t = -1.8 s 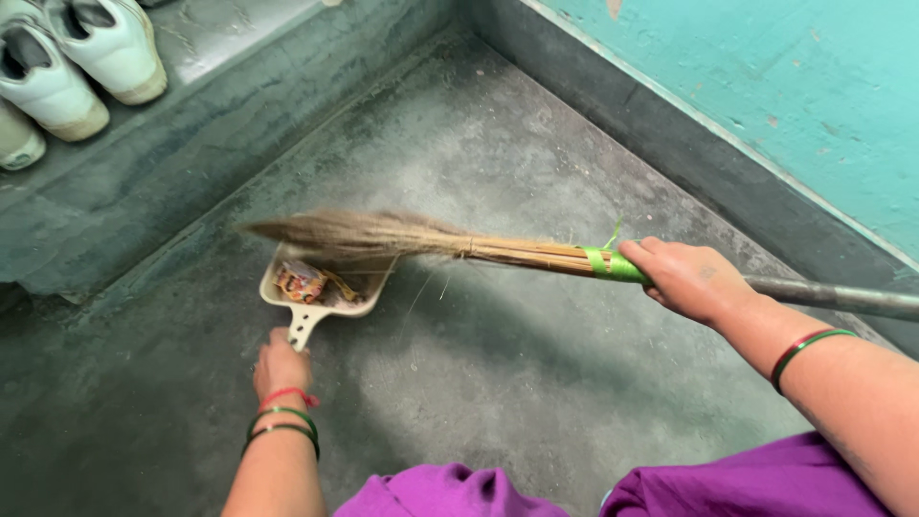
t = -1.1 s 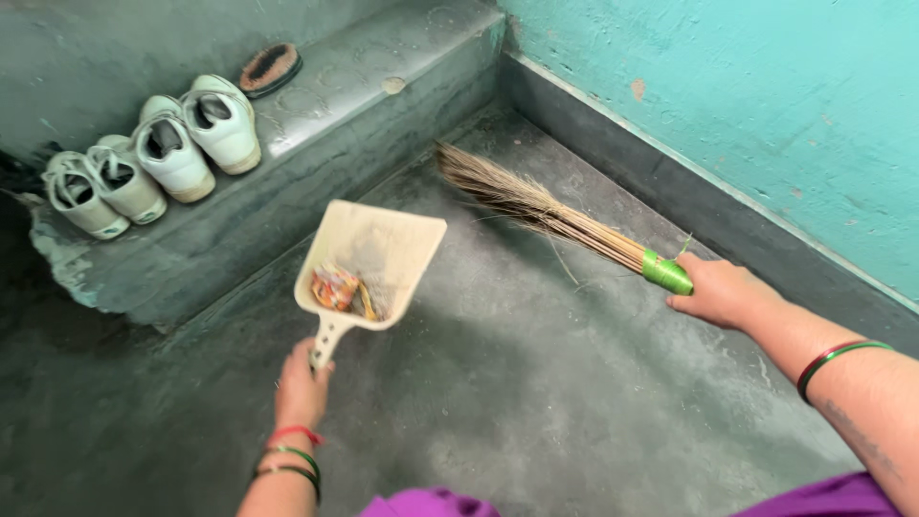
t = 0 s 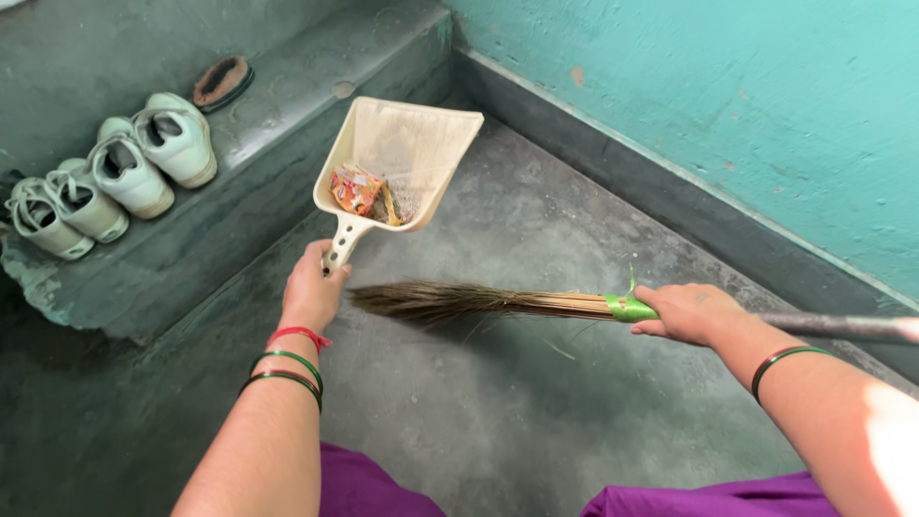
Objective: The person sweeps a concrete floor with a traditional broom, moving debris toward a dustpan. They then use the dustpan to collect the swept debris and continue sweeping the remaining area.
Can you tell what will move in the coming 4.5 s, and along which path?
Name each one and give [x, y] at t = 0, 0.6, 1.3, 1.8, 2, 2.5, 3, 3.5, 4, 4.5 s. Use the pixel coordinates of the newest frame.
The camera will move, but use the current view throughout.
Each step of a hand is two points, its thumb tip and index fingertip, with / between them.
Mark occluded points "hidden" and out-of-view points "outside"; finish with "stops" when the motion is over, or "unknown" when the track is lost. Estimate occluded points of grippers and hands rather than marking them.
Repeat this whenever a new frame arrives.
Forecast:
grass broom with long handle and green band: [615, 307] [451, 332] [552, 360] [576, 322] [559, 344] [528, 422] [525, 339] [518, 367] [515, 294] [485, 212]
cream plastic dustpan: [393, 168] [374, 148] [321, 196] [313, 303] [327, 339] [322, 335] [325, 326] [316, 326] [281, 312] [281, 203]
left hand: [348, 268]/[329, 245] [337, 253]/[318, 234] [267, 290]/[250, 265] [244, 376]/[239, 349] [262, 404]/[261, 380] [270, 385]/[275, 374] [275, 392]/[267, 372] [276, 397]/[265, 375] [229, 391]/[220, 369] [211, 324]/[191, 292]
right hand: [632, 332]/[648, 307] [456, 351]/[476, 333] [553, 377]/[574, 381] [590, 361]/[603, 343] [576, 390]/[580, 355] [567, 472]/[544, 415] [551, 384]/[546, 335] [544, 415]/[522, 354] [530, 352]/[541, 336] [593, 316]/[603, 324]

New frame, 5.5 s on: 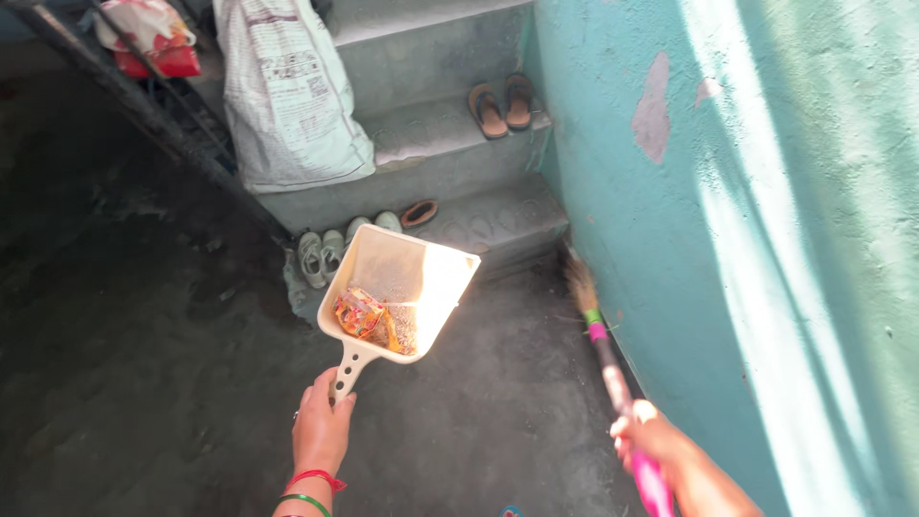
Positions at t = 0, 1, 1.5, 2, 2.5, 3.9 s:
grass broom with long handle and green band: [595, 322] [448, 430] [308, 448] [239, 456] [307, 410] [304, 350]
cream plastic dustpan: [395, 296] [150, 408] [64, 471] [41, 491] outside [233, 500]
left hand: [351, 396]/[336, 370] outside outside outside outside outside
right hand: [615, 429]/[621, 418] [440, 491]/[443, 497] outside outside/[330, 501] [403, 435]/[399, 420] [321, 371]/[332, 364]

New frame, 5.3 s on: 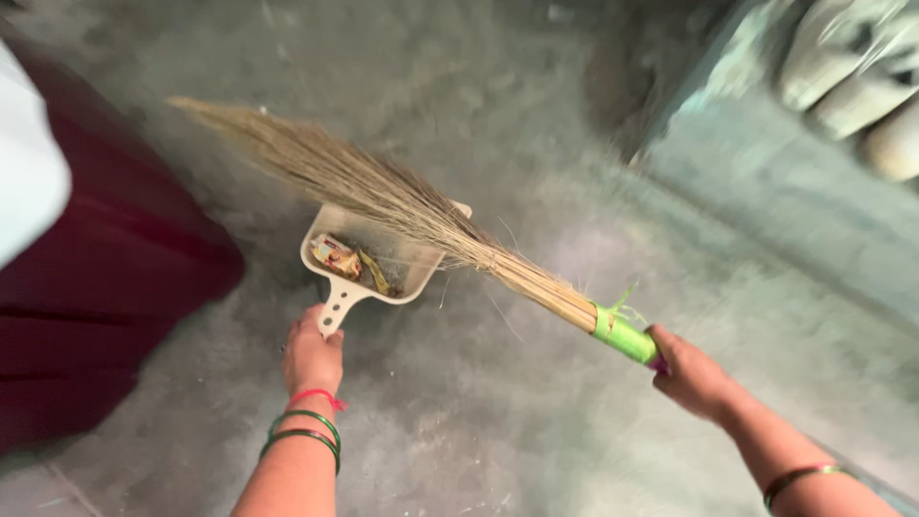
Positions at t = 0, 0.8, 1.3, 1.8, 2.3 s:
grass broom with long handle and green band: [606, 325] outside outside outside outside
cream plastic dustpan: [378, 253] outside hidden hidden hidden
left hand: [338, 336]/[323, 310] [12, 200]/outside unknown
right hand: [660, 376]/[650, 350] outside outside outside outside

